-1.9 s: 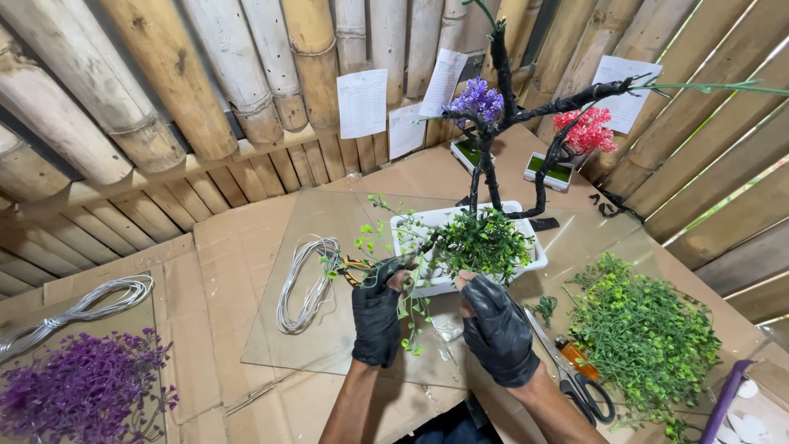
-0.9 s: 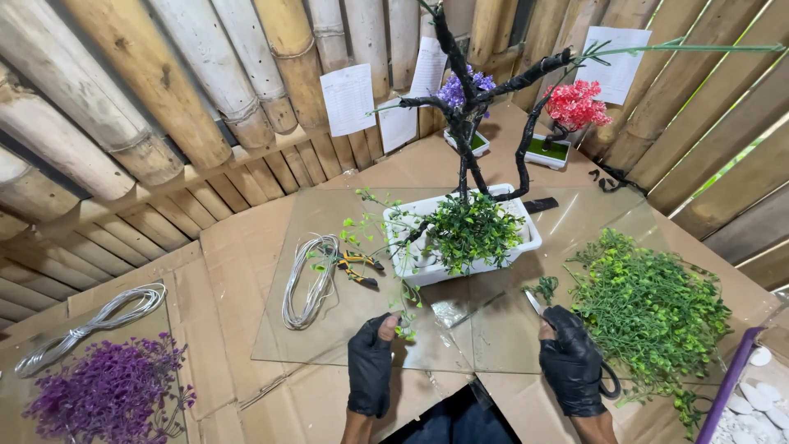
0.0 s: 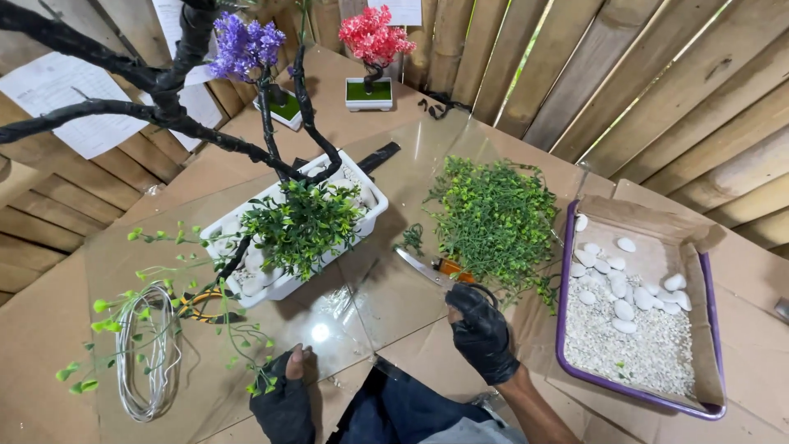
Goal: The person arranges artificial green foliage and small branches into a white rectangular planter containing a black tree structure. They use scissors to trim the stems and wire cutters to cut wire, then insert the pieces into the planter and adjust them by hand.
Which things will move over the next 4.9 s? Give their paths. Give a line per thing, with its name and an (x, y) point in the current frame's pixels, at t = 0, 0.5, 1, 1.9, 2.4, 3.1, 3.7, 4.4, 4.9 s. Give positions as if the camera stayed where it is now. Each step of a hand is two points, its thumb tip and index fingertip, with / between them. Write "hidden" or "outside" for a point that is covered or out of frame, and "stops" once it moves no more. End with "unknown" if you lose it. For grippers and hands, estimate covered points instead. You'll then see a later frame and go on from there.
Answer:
small dark green leaf sprig: (412, 237) (412, 237) (408, 238) (349, 367) (347, 367) (283, 431) (265, 430) (264, 420) (246, 415)
left hand: (298, 351)/(300, 351) (296, 352)/(301, 350) (291, 358)/(303, 362) (297, 392)/(278, 363) (316, 373)/(304, 355) (250, 399)/(254, 386) (233, 410)/(221, 401) (240, 409)/(228, 395) (222, 403)/(221, 397)
right hand: (456, 304)/(450, 294) (417, 267)/(421, 242) (413, 242)/(413, 229) (353, 369)/(345, 355) (360, 361)/(347, 356) (345, 380)/(326, 369) (285, 421)/(275, 388) (287, 400)/(281, 384) (281, 385)/(267, 377)

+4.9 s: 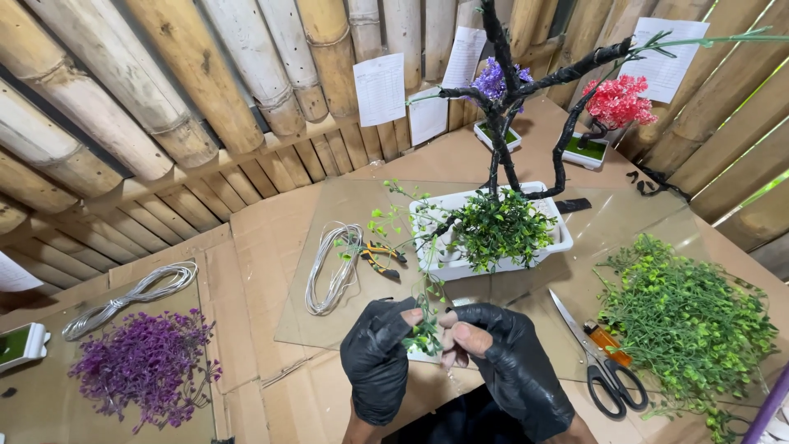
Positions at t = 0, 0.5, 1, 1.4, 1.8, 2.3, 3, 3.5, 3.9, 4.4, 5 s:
small dark green leaf sprig: (423, 335) (396, 281) (399, 280) (399, 278) (398, 273) (396, 269) (398, 267) (399, 269) (400, 265) (403, 263) (399, 277)
left hand: (409, 318)/(419, 311) (391, 285)/(402, 287) (400, 282)/(406, 275) (398, 283)/(402, 281) (401, 277)/(405, 274) (418, 263)/(411, 257) (405, 270)/(412, 262) (415, 270)/(416, 262) (414, 266)/(415, 260) (421, 259)/(418, 258) (411, 301)/(409, 289)
right hand: (457, 328)/(442, 320) (454, 276)/(451, 266) (449, 271)/(446, 259) (436, 259)/(437, 248) (431, 252)/(427, 243) (430, 249)/(423, 244) (450, 256)/(424, 245) (440, 253)/(430, 240) (442, 246)/(429, 242) (435, 242)/(432, 245) (457, 255)/(453, 241)

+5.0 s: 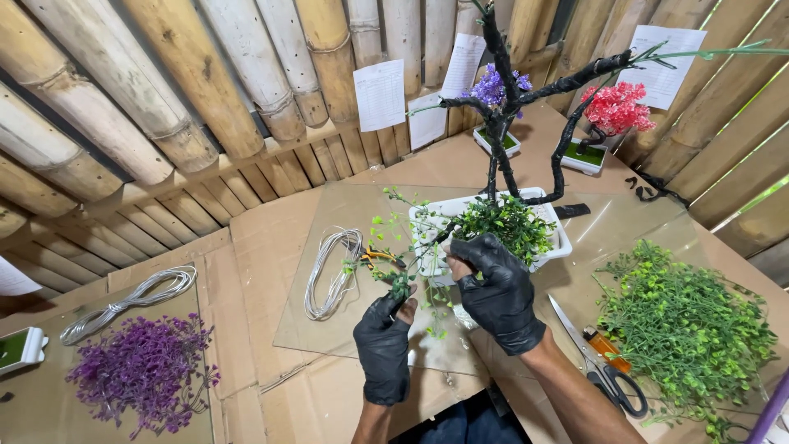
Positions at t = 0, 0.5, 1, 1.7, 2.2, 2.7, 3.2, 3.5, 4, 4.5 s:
left hand: (409, 305)/(407, 293) (388, 318)/(385, 296) (390, 317)/(383, 300) (424, 329)/(423, 322) (426, 331)/(424, 324) (423, 342)/(420, 329) (423, 340)/(415, 335) (424, 336)/(416, 335) (431, 316)/(414, 299) (423, 289)/(415, 273)
right hand: (455, 260)/(451, 245) (470, 280)/(467, 267) (503, 315)/(498, 302) (515, 333)/(512, 324) (508, 336)/(506, 328) (507, 339)/(504, 330) (506, 343)/(504, 332) (505, 345)/(503, 332) stops

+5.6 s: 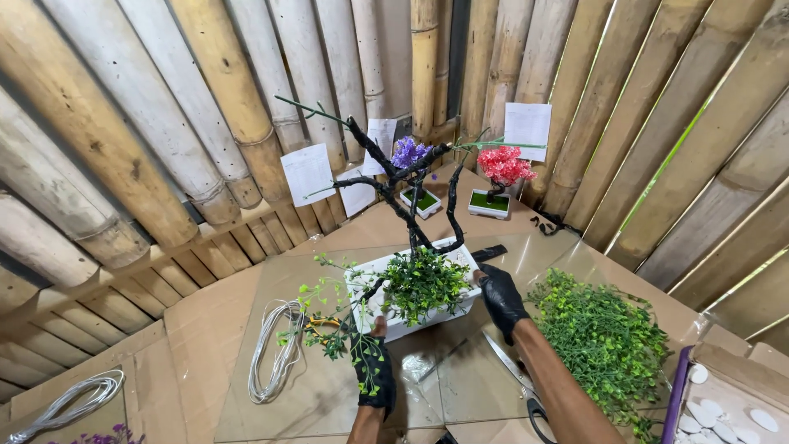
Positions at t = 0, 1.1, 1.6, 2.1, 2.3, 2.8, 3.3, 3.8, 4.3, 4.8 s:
left hand: (373, 335)/(381, 320) (379, 318)/(366, 316) (369, 304)/(353, 303) (356, 291)/(352, 286) (357, 286)/(353, 281) (371, 282)/(350, 277) (367, 282)/(347, 278) (365, 271)/(349, 264) (365, 271)/(357, 258) (363, 271)/(358, 258)
right hand: (476, 273)/(469, 279) (470, 286)/(473, 279) (469, 294)/(472, 289) (461, 309)/(469, 308) (459, 310)/(468, 309) (470, 276)/(474, 276) (474, 281)/(477, 280) (467, 295)/(474, 295) (470, 297)/(466, 304) (469, 298)/(466, 298)

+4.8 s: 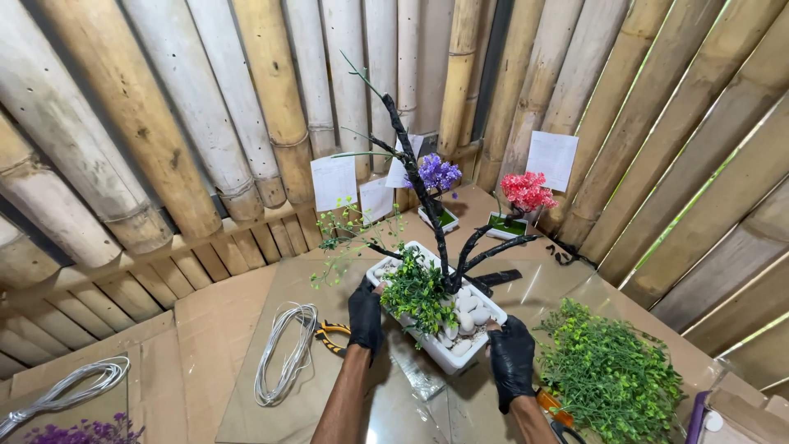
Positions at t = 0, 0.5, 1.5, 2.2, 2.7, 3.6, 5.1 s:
left hand: (384, 283)/(379, 269) (383, 284)/(377, 270) (385, 285)/(373, 268) (387, 288)/(366, 278) (384, 294)/(363, 281) (384, 305)/(365, 299) (389, 304)/(383, 297)
right hand: (491, 320)/(487, 321) (492, 322)/(488, 329) (494, 322)/(490, 325) (497, 303)/(495, 313) (496, 307)/(491, 316) (494, 292)/(490, 287) (493, 277)/(492, 276)

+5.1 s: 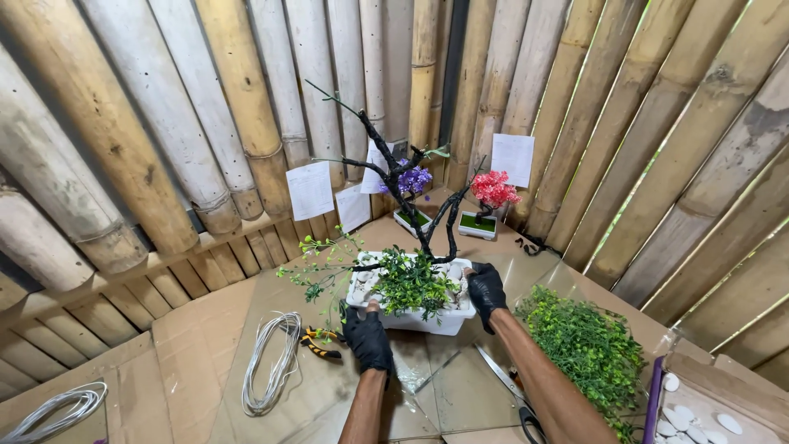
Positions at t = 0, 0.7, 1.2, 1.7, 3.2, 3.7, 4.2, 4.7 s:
green sprig with yellow-green tips: hidden hidden hidden hidden (594, 258) (531, 277) (503, 272) (487, 315)
left hand: (372, 301)/(366, 296) (375, 300)/(366, 304) (373, 307)/(351, 299) (374, 303)/(351, 294) (553, 344)/(507, 294) (544, 288)/(544, 299) (531, 280)/(529, 295) (502, 319)/(498, 337)
right hand: (468, 268)/(467, 268) (473, 271)/(472, 275) (516, 337)/(517, 322) (563, 296)/(575, 287) (596, 258)/(599, 254) (554, 262)/(566, 247) (527, 301)/(533, 293) (567, 276)/(569, 277)

